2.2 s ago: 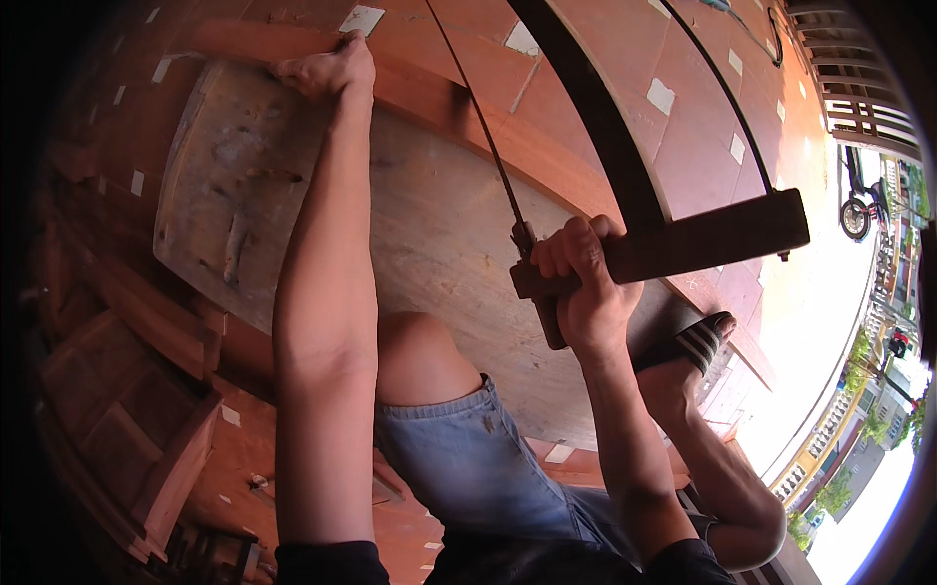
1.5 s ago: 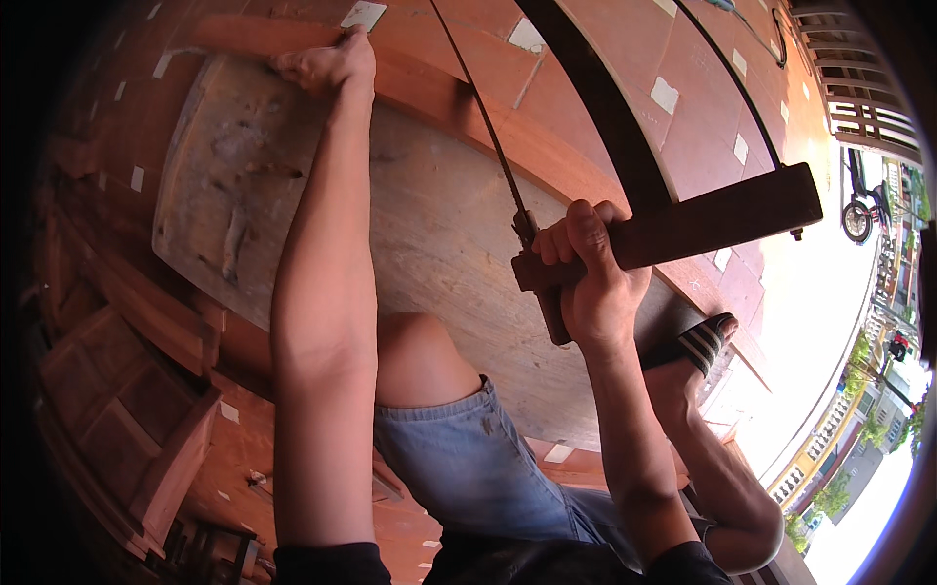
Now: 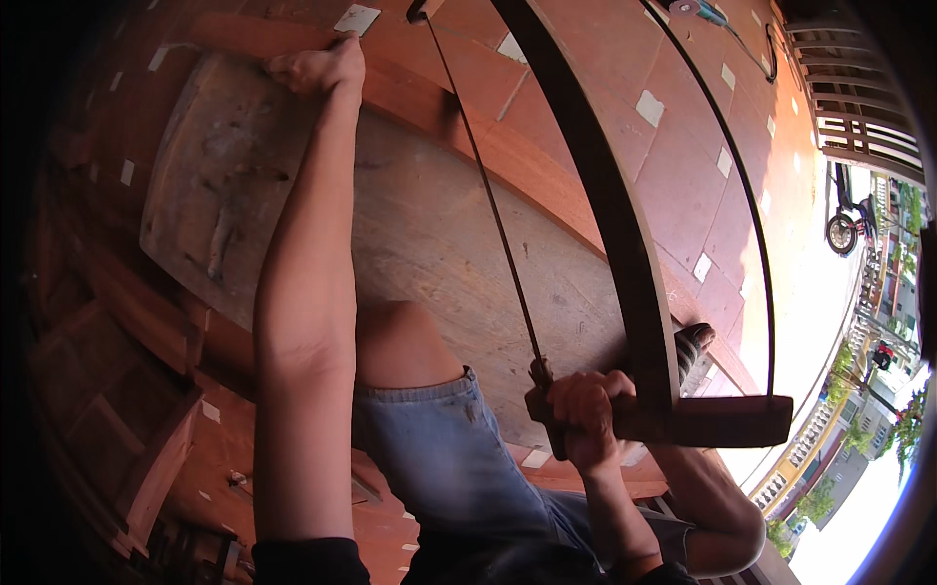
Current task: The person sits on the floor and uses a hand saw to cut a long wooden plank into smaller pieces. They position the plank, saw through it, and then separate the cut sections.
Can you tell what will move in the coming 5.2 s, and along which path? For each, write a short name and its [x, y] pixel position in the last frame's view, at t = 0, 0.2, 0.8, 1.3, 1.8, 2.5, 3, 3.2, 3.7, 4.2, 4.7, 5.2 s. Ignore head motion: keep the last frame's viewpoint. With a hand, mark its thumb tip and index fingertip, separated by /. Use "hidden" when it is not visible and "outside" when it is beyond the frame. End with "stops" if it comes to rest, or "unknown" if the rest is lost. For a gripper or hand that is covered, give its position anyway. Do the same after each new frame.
wooden frame saw: [608, 183] [607, 188] [597, 188] [593, 187] [562, 88] [569, 109] [559, 72] [577, 139] [557, 49] outside outside outside
long reddish wooden plank: [520, 161] [519, 160] [524, 157] [536, 161] [525, 159] [520, 156] [518, 149] [520, 166] [521, 151] [511, 149] [584, 224] [688, 310]
left hand: [355, 32]/[280, 59] [358, 35]/[281, 56] [354, 39]/[274, 60] [352, 41]/[280, 60] [348, 36]/[271, 59] [353, 41]/[276, 60] [361, 33]/[281, 55] [348, 40]/[270, 66] [363, 34]/[286, 50] [354, 36]/[275, 58] [394, 70]/[312, 83] [580, 185]/[498, 180]
right hand: [597, 391]/[592, 412] [598, 433]/[593, 446] [600, 454]/[599, 462] [596, 435]/[596, 449] [553, 261]/[558, 285] [569, 297]/[571, 320] [534, 179]/[539, 211] [576, 346]/[578, 366] [550, 179]/[550, 211] [672, 32]/[693, 70] [645, 9]/[675, 43] [597, 20]/[634, 56]

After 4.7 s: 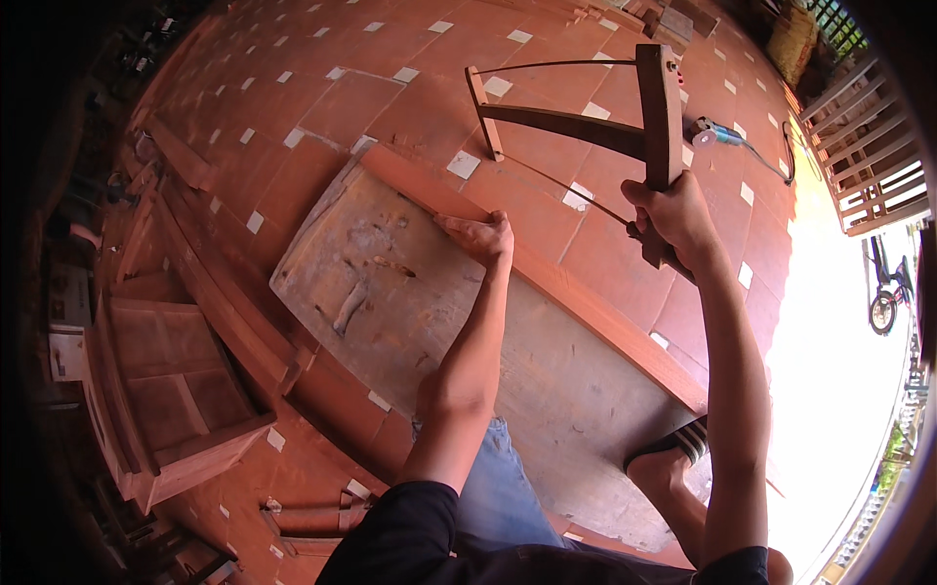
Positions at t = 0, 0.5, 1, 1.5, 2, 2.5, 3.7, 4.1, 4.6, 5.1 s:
wooden frame saw: [578, 127] [564, 138] [578, 117] [601, 56] [567, 76] [587, 188] [582, 239] stops
long reddish wooden plank: [593, 314] [665, 368] [656, 350] [654, 320] [651, 320] [585, 291] [587, 301] stops
left hand: [491, 214]/[436, 213] [613, 304]/[556, 299] [539, 238]/[481, 214] [514, 223]/[494, 234] [523, 212]/[501, 224] [518, 265]/[514, 219] [506, 266]/[511, 224] stops
right hand: [627, 187]/[646, 204] [602, 199]/[624, 217] [631, 173]/[652, 189] [650, 81]/[656, 91] [612, 103]/[635, 117] [601, 266]/[611, 296] [571, 346]/[575, 372] [569, 347]/[576, 375] [570, 351]/[577, 380] [566, 334]/[570, 360]

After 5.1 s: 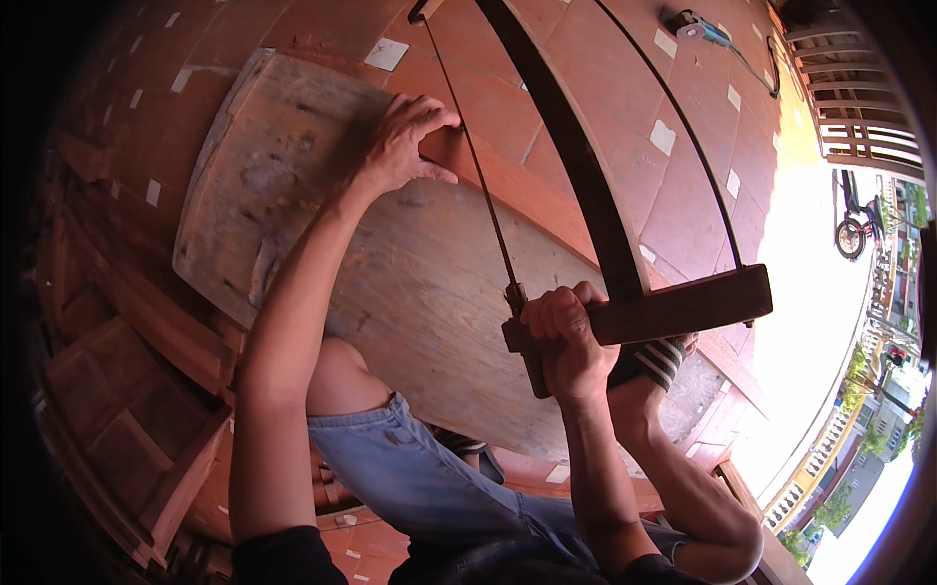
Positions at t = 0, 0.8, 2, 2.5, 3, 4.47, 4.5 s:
wooden frame saw: [575, 146] [591, 184] [566, 130] [580, 169] [583, 184] [595, 207] [587, 192]
long reddish wooden plank: [583, 233] [582, 235] [624, 269] [583, 238] stops
left hand: [456, 181]/[453, 122] [454, 182]/[450, 125] [433, 98]/[412, 90] [430, 102]/[410, 94] [423, 102]/[406, 95] [431, 112]/[412, 108] [432, 114]/[413, 109]
right hand: [565, 293]/[571, 326] [587, 390]/[593, 413] [539, 230]/[545, 262] [570, 328]/[572, 359] [588, 370]/[590, 398] [587, 404]/[585, 425] [579, 372]/[577, 396]

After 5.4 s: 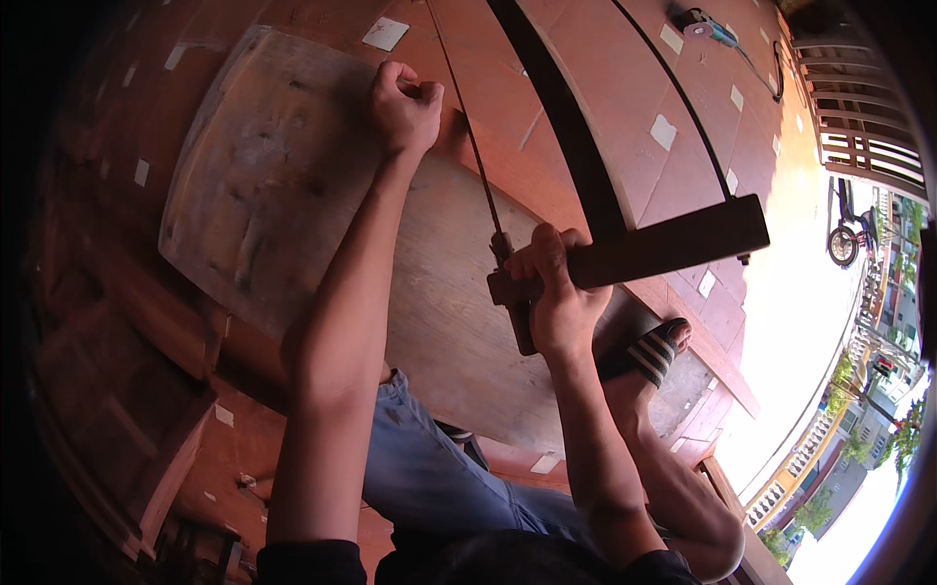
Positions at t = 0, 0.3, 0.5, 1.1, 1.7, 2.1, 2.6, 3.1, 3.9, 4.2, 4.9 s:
wooden frame saw: [571, 124] [605, 207] [570, 107] [588, 158] [598, 184] [570, 80] [749, 92] [630, 95] [613, 73] stops
long reddish wooden plank: [571, 219] [582, 232] [618, 256] [581, 227] [584, 229] [631, 270] [649, 283] [609, 261] [597, 261] [596, 255] [647, 312]
left hand: [435, 80]/[414, 74] [431, 87]/[408, 80] [436, 83]/[415, 76] [433, 87]/[411, 81] [431, 89]/[410, 85] [436, 89]/[417, 84] [433, 86]/[417, 80] [417, 89]/[405, 107] [400, 108]/[402, 103] [396, 106]/[397, 100] [372, 102]/[374, 104]
right hand: [540, 230]/[544, 259] [600, 448]/[593, 465] [537, 191]/[538, 221] [572, 324]/[571, 349] [596, 403]/[590, 423] [552, 157]/[554, 203] [796, 200]/[802, 241] [612, 196]/[626, 186] [698, 270]/[698, 275] [717, 316]/[722, 323] [713, 350]/[694, 375]

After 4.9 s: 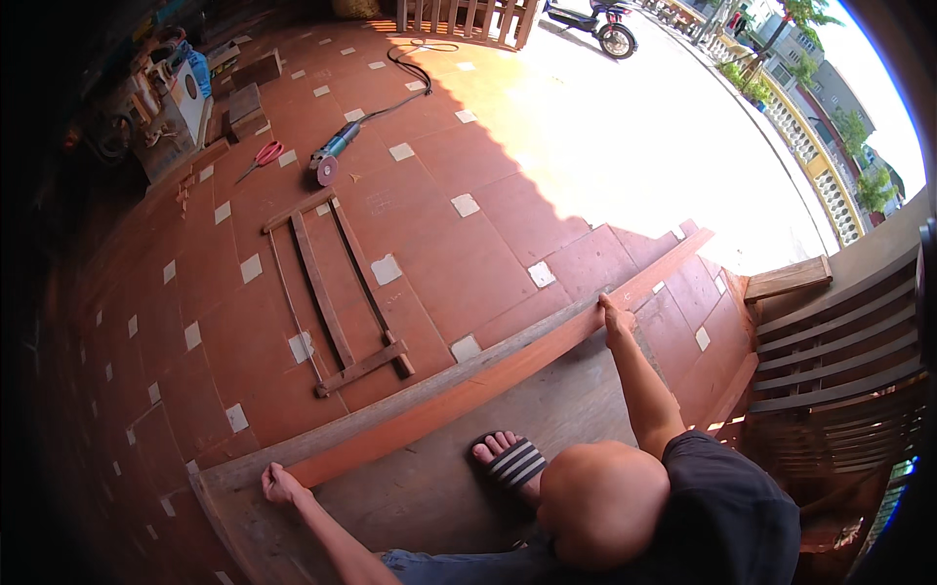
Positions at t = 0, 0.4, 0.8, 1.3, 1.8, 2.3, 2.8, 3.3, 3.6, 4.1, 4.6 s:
long reddish wooden plank: [505, 373] [529, 360] [536, 325] [617, 70] hidden hidden [256, 453] [306, 464] [311, 456] [289, 471] [259, 483]
left hand: [269, 465]/[271, 463] [380, 464]/[354, 433] [346, 408]/[316, 383] [251, 281]/[215, 230] unknown
right hand: [598, 296]/[621, 317] [587, 298]/[609, 318] [606, 277]/[614, 295] [727, 47]/[738, 61] unknown

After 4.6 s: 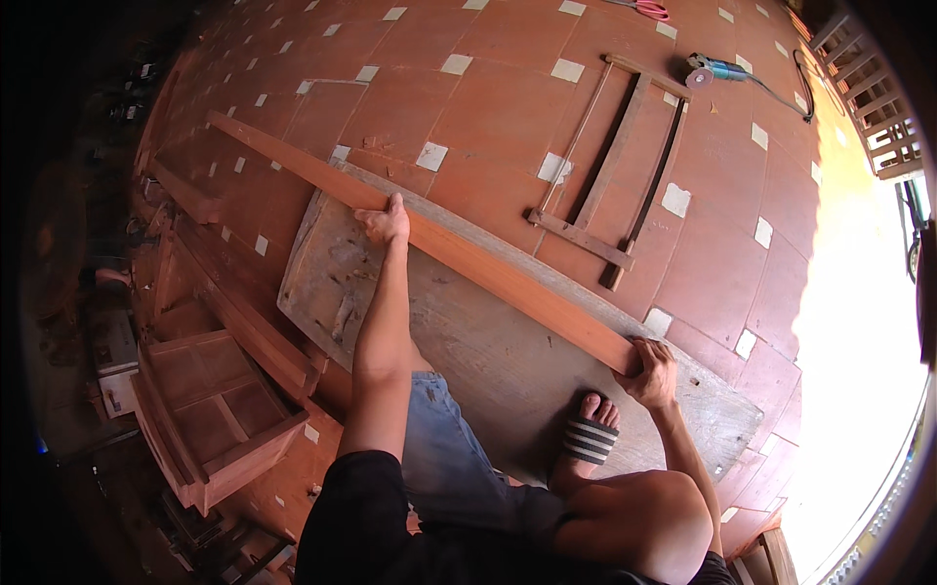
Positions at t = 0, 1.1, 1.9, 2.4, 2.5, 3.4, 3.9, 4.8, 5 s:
wooden frame saw: [616, 154] [616, 154] [618, 153] [629, 152] [627, 150] [760, 200] [705, 156] [484, 146] [475, 150]
long reddish wooden plank: [403, 222] [418, 216] [400, 206] [407, 216] [420, 226] [436, 217] [411, 201] [385, 196] [379, 202]
left hand: [397, 193]/[361, 211] [573, 279]/[554, 274] [577, 277]/[558, 278] [578, 279]/[558, 278] [576, 278]/[555, 278] [586, 270]/[565, 271] [589, 268]/[570, 266] [404, 227]/[399, 186] [404, 233]/[401, 195]
right hand: [622, 369]/[637, 342] [593, 346]/[602, 312] [605, 256]/[604, 234] [629, 253]/[626, 244] [633, 248]/[631, 238] [782, 311]/[785, 327] [758, 235]/[775, 271] [486, 280]/[493, 305] [471, 272]/[477, 293]

